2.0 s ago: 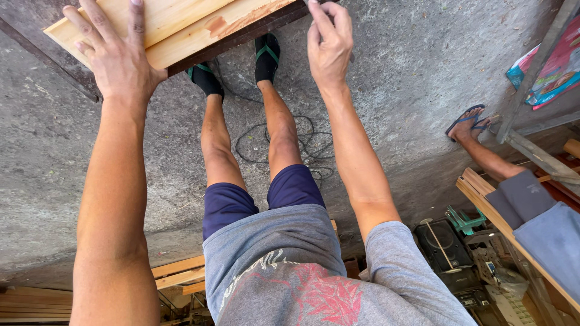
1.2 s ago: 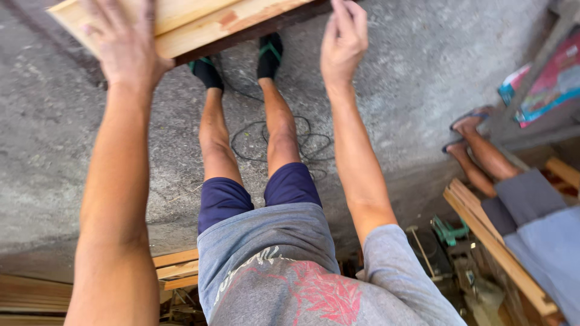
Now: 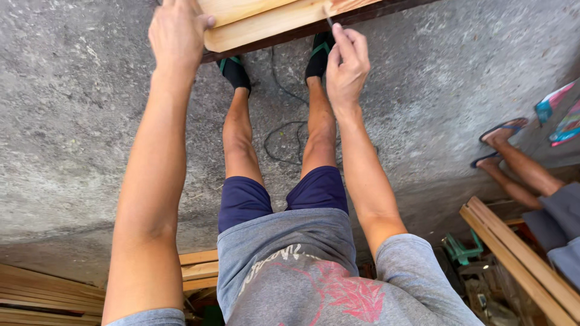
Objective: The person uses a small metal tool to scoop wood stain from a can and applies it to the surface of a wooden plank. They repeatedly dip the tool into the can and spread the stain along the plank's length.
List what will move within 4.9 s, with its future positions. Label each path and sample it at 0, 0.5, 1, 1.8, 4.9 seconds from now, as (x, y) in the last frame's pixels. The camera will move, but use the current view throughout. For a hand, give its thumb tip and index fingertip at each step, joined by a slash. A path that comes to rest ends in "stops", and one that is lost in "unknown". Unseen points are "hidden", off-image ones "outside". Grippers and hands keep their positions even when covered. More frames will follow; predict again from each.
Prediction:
light wooden plank with raised edges: (285, 13) (267, 18) (261, 22) (259, 24) hidden
small metal blade tool with black handle: (332, 27) (334, 19) hidden hidden (257, 39)
left hand: (209, 18)/(188, 2) (217, 9)/(200, 9) (211, 9)/(198, 9) (213, 12)/(204, 12) unknown
right hand: (338, 44)/(336, 24) (340, 43)/(340, 19) (337, 41)/(334, 19) (335, 38)/(332, 20) (262, 59)/(260, 39)

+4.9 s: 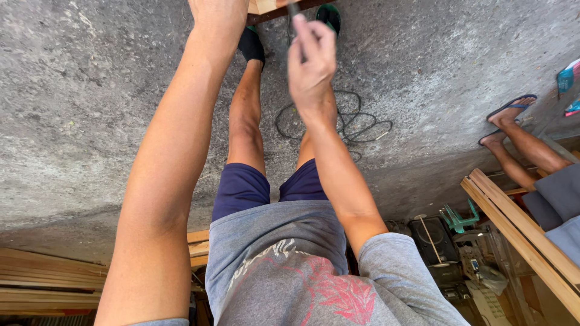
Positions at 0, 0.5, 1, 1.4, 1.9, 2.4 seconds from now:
small metal blade tool with black handle: (295, 13) (327, 3) outside outside outside outside
right hand: (299, 37)/(300, 13) (323, 30)/(326, 6) outside outside outside outside

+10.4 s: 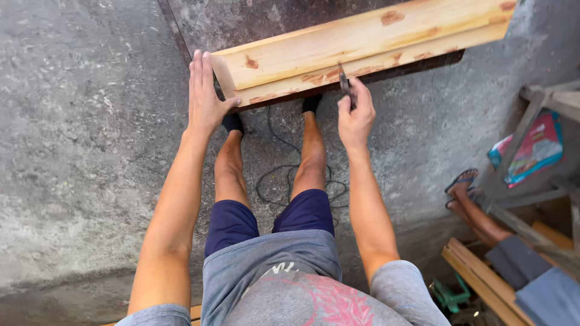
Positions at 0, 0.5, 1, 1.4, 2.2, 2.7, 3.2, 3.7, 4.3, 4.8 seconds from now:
light wooden plank with raised edges: (358, 47) (345, 51) (326, 57) (307, 60) (302, 59) (304, 60) (301, 59) (302, 60) (302, 59) (297, 59)
small metal blade tool with black handle: (345, 85) (354, 80) (348, 51) (348, 43) (329, 43) (353, 48) (324, 42) (331, 44) (338, 47) (324, 45)
left hand: (239, 101)/(204, 53) (303, 97)/(304, 52) (235, 87)/(202, 36) (230, 101)/(201, 53) (235, 102)/(207, 53) (235, 102)/(208, 54) stops
right hand: (346, 96)/(349, 82) (354, 91)/(361, 78) (349, 70)/(351, 55) (347, 62)/(350, 44) (330, 63)/(334, 45) (340, 61)/(343, 44) (333, 60)/(336, 44) (336, 61)/(339, 43) (332, 66)/(338, 48) (318, 65)/(322, 46)

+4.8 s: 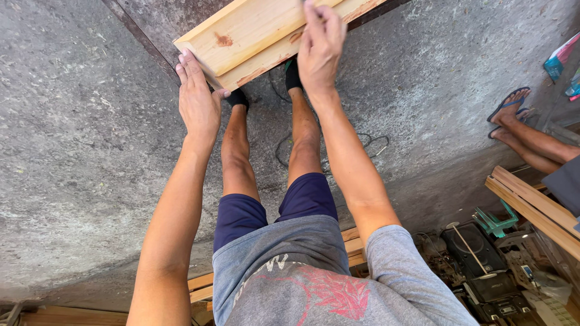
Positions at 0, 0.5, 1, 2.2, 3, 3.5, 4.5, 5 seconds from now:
light wooden plank with raised edges: (285, 22) (289, 19) (285, 21) (276, 29) (268, 34) (281, 24) (259, 43) (260, 40)
small metal blade tool with black handle: (306, 4) (273, 15) hidden (297, 20) (288, 55) (284, 73) (314, 62) (303, 60)
left hand: (226, 93)/(182, 52) (224, 93)/(182, 52) (224, 93)/(181, 52) (223, 92)/(179, 52) (222, 91)/(178, 52) (223, 86)/(177, 49) (227, 81)/(172, 40) (227, 79)/(172, 40)
right hand: (306, 30)/(304, 6) (287, 41)/(281, 19) (306, 25)/outside (292, 30)/(283, 9) (283, 39)/(270, 20) (290, 87)/(287, 74) (318, 76)/(321, 64) (309, 71)/(309, 58)

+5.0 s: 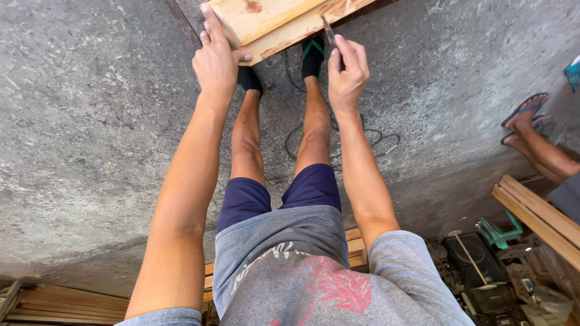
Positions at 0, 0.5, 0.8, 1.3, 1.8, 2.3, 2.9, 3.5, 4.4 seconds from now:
light wooden plank with raised edges: (285, 16) (304, 6) (303, 4) (307, 2) (303, 4) (304, 8) (305, 10) (302, 8) (294, 14)
small metal blade tool with black handle: (331, 35) (295, 5) (281, 1) outside outside (265, 6) (263, 15) (258, 10) (297, 4)
right hand: (336, 48)/(337, 34) (299, 28)/(299, 9) (287, 29)/(285, 8) (289, 25)/(290, 5) (279, 27)/(281, 6) (271, 33)/(268, 12) (269, 43)/(265, 21) (271, 38)/(265, 16) (293, 33)/(289, 10)

